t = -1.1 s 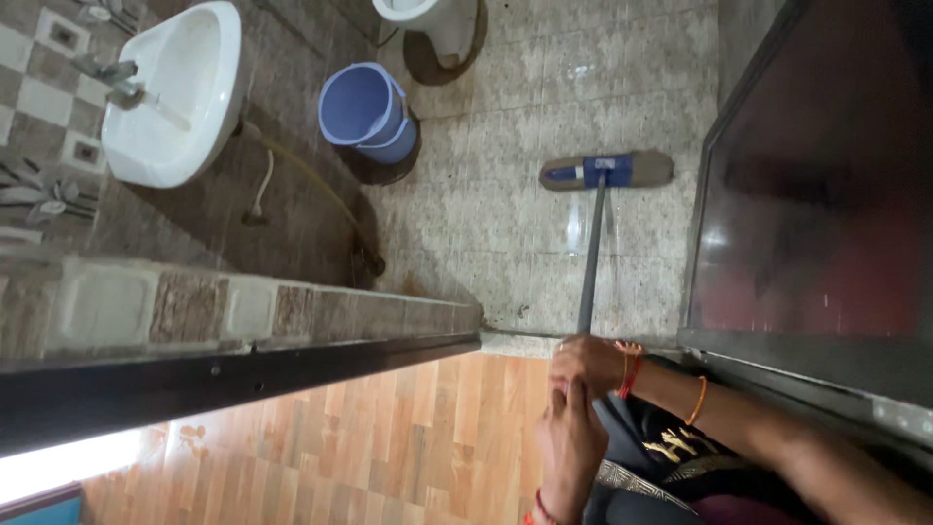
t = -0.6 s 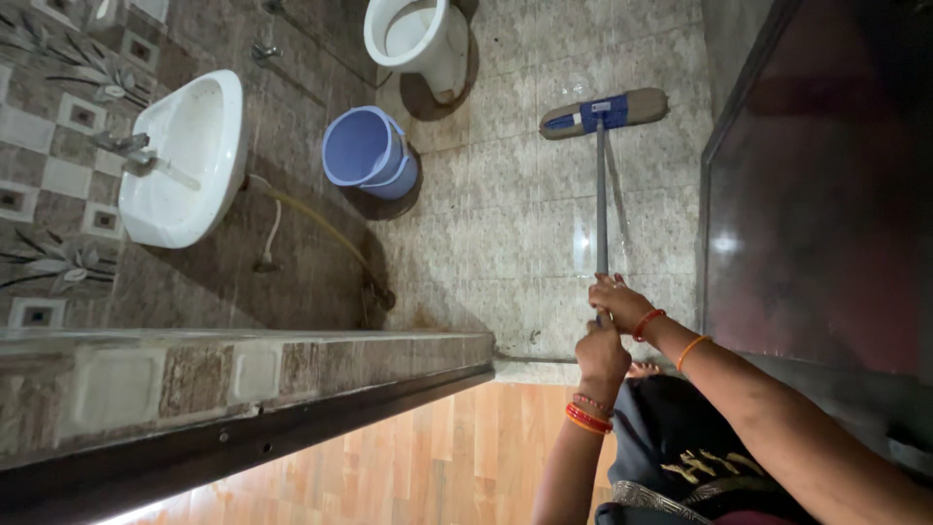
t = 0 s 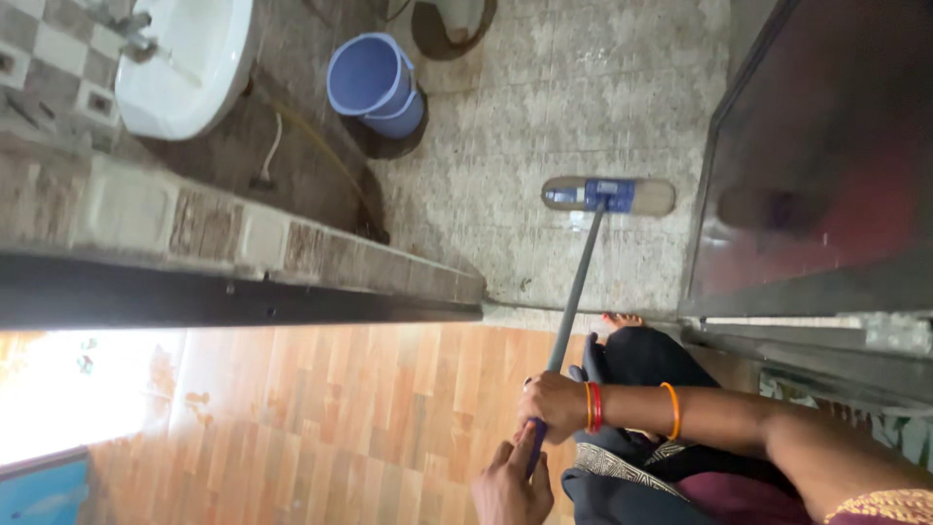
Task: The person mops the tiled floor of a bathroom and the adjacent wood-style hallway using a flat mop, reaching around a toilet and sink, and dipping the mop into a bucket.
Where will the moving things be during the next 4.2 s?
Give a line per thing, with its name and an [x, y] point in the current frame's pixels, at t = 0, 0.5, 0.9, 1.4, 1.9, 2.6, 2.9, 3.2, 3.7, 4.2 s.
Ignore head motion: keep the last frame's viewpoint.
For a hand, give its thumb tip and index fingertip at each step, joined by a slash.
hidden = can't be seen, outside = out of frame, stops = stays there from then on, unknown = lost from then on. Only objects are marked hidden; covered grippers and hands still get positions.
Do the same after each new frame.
flat mop with blue head and grey handle: [586, 262] [581, 312] [574, 219] [575, 157] [573, 249] [566, 259] [565, 179] [566, 111] [567, 176] [559, 267]
left hand: [541, 463]/[532, 424] [584, 500]/[574, 479] [584, 389]/[581, 371] [573, 300]/[566, 295] [540, 424]/[530, 428] [565, 463]/[543, 453] [564, 339]/[555, 337] [575, 244]/[565, 238] [540, 356]/[531, 356] [525, 434]/[517, 426]
right hand: [537, 434]/[539, 426] [572, 509]/[559, 478] [570, 390]/[564, 376] [563, 305]/[564, 300] [542, 431]/[532, 420] [563, 470]/[538, 453] [543, 342]/[544, 332] [561, 237]/[556, 223] [543, 367]/[532, 351] [536, 451]/[530, 436]

